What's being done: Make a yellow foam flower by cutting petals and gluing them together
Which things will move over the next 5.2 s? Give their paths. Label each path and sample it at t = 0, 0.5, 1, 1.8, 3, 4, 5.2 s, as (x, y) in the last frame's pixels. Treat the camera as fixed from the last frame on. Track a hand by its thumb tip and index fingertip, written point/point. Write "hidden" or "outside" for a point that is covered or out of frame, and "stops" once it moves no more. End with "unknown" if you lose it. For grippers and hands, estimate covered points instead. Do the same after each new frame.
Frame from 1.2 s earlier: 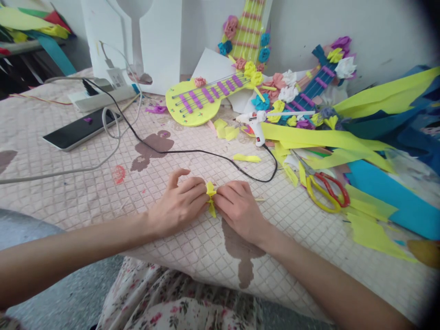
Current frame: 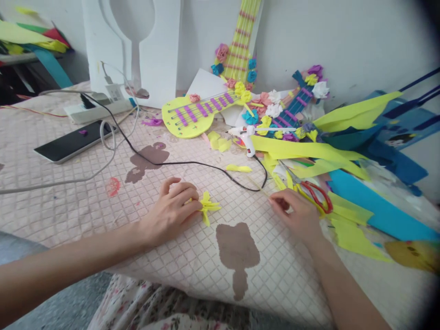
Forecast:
yellow foam flower: (207, 206) (201, 206) (199, 205) (197, 201) (195, 199) (198, 200) (198, 202)
white hot glue gun: (245, 137) (245, 137) (243, 149) (235, 187) (227, 191) (238, 193) (251, 142)
wooden skewer: hidden (284, 202) (274, 214) (251, 240) stops
left hand: (200, 209)/(201, 211) (193, 206)/(196, 209) (191, 207)/(194, 208) (188, 198)/(194, 204) (187, 197)/(193, 205) (193, 203)/(196, 202) (191, 202)/(191, 198)
right hand: (271, 201)/(271, 203) (265, 163)/(267, 162) unknown

